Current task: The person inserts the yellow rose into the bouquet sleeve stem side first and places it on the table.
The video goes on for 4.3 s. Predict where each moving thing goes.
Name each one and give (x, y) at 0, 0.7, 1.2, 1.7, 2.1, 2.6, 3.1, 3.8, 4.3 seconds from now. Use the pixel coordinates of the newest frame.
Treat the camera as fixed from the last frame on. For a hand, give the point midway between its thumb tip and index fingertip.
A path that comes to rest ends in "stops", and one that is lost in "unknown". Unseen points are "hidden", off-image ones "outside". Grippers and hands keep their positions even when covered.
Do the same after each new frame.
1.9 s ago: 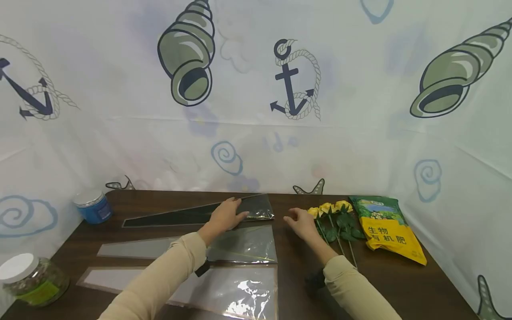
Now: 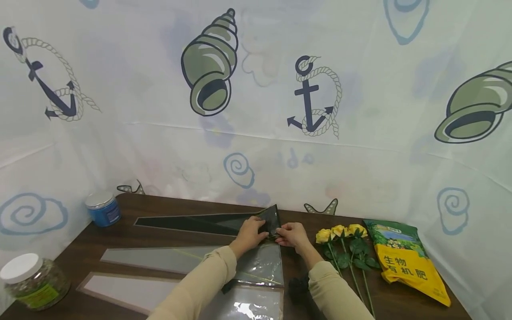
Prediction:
yellow rose: (333, 257) (333, 257) (333, 257) (333, 257) (333, 257) (333, 257) (335, 263) (320, 239) (327, 225)
left hand: (260, 226) (265, 221) (266, 220) (265, 219) (263, 214) (264, 213) (260, 215) stops
right hand: (270, 230) (270, 230) (272, 228) (273, 228) (282, 226) (339, 268) (328, 272) (310, 237) (316, 223)

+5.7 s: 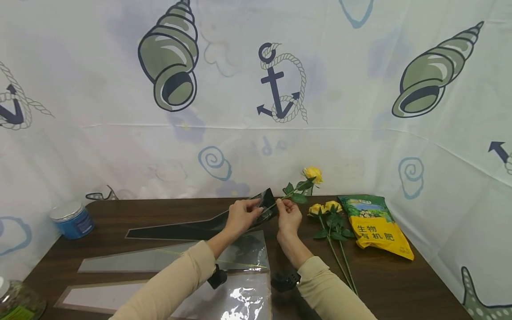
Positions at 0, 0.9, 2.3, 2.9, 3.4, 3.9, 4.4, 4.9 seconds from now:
yellow rose: (283, 197) (285, 199) (276, 207) (276, 208) (272, 211) (269, 211) (262, 211) (260, 212)
right hand: (274, 200) (279, 195) (270, 203) (287, 196) (280, 199) (284, 201) (277, 203) (271, 205)

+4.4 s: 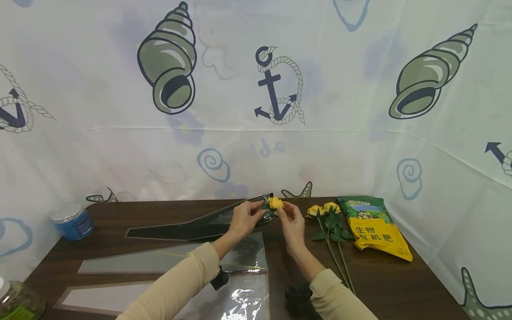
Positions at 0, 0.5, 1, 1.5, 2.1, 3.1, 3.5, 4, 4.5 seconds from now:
black bouquet sleeve: (205, 227) (206, 226) (203, 229) (208, 227) (207, 224) (198, 224) (194, 219) (198, 212) (198, 212)
yellow rose: (259, 212) (257, 213) (256, 216) (252, 216) (245, 218) (230, 215) (227, 213) (219, 210) (219, 210)
left hand: (259, 205) (260, 204) (259, 204) (245, 214) (244, 213) (234, 211) (229, 210) (234, 235) (239, 250)
right hand: (275, 205) (269, 206) (263, 212) (267, 211) (261, 213) (263, 215) (260, 222) (267, 245) (257, 254)

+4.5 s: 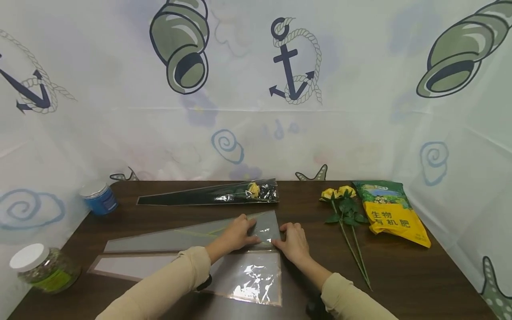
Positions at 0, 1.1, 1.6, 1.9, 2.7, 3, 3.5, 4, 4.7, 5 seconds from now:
grey bouquet sleeve: (197, 236) (195, 233) (199, 229) (201, 228) (203, 228) (205, 230) (215, 221) (216, 226) (213, 226) (210, 226)
left hand: (253, 232) (252, 230) (257, 225) (262, 225) (261, 221) (264, 221) (263, 219) (261, 215) (264, 219) (263, 219)
right hand: (270, 236) (268, 229) (267, 228) (266, 227) (268, 225) (268, 224) (267, 224) (301, 214) (334, 232) (332, 228)

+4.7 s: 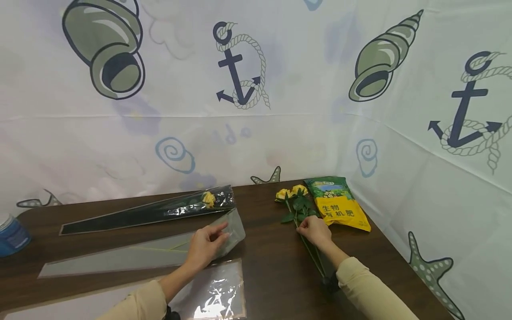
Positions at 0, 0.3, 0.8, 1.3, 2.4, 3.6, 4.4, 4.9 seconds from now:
grey bouquet sleeve: (155, 252) (154, 251) (155, 252) (157, 252) (168, 258) (172, 249) (169, 251) (167, 253)
yellow rose: (295, 220) (290, 219) (280, 206) (284, 190) (262, 204) (259, 203) (257, 207) (256, 208)
left hand: (222, 229) (220, 230) (220, 230) (221, 231) (236, 221) (232, 222) (230, 217) (230, 217)
right hand: (292, 231) (289, 228) (272, 210) (275, 191) (247, 208) (249, 202) (259, 204) (259, 201)

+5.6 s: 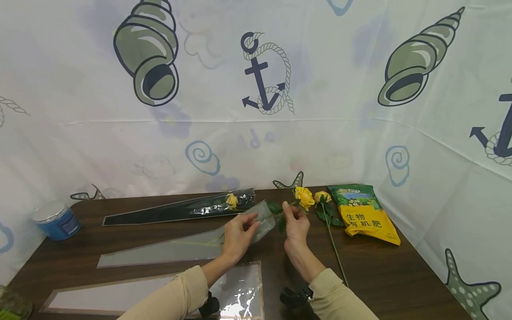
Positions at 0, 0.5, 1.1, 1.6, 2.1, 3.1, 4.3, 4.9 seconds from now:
yellow rose: (276, 212) (270, 215) (268, 215) (269, 215) (268, 218) (261, 220) (254, 222) (253, 224)
right hand: (280, 206) (273, 207) (273, 204) (275, 205) (272, 208) (276, 202) (269, 215) (270, 213)

